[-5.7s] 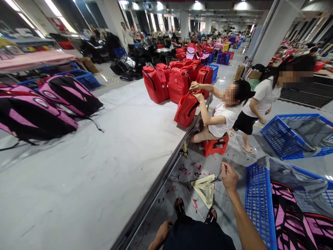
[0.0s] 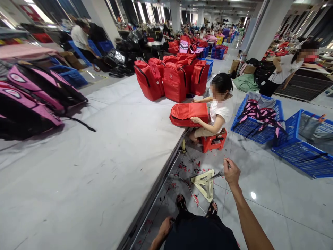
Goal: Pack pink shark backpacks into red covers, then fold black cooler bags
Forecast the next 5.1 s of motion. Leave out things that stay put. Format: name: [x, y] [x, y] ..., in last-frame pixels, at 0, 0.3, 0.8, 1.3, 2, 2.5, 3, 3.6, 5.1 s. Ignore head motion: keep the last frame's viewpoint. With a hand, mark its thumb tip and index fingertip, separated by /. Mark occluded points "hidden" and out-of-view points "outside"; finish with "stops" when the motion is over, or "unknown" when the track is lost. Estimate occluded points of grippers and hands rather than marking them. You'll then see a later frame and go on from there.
red-lined pink backpack (inside out, like a red cover): [189, 114] [189, 114] [189, 114] [189, 114] [158, 135] [136, 150] [140, 155] [156, 154] [156, 153]
right hand: [225, 160]/[224, 159] [226, 160]/[224, 159] [225, 161]/[224, 159] [226, 161]/[224, 160] [226, 161]/[227, 160] [199, 166]/[202, 165] [159, 165]/[158, 167] [157, 143]/[161, 128] [155, 142]/[155, 127]

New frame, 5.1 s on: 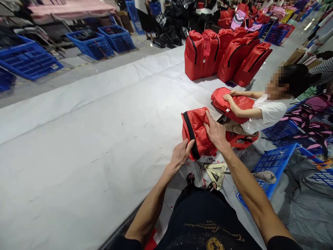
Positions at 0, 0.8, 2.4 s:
red-lined pink backpack (inside out, like a red cover): [200, 133] [198, 143] [291, 164]
left hand: [193, 139]/[188, 147] [186, 151]/[188, 148] [272, 158]/[265, 160]
right hand: [206, 123]/[209, 108] [198, 126]/[202, 120] [284, 168]/[279, 178]

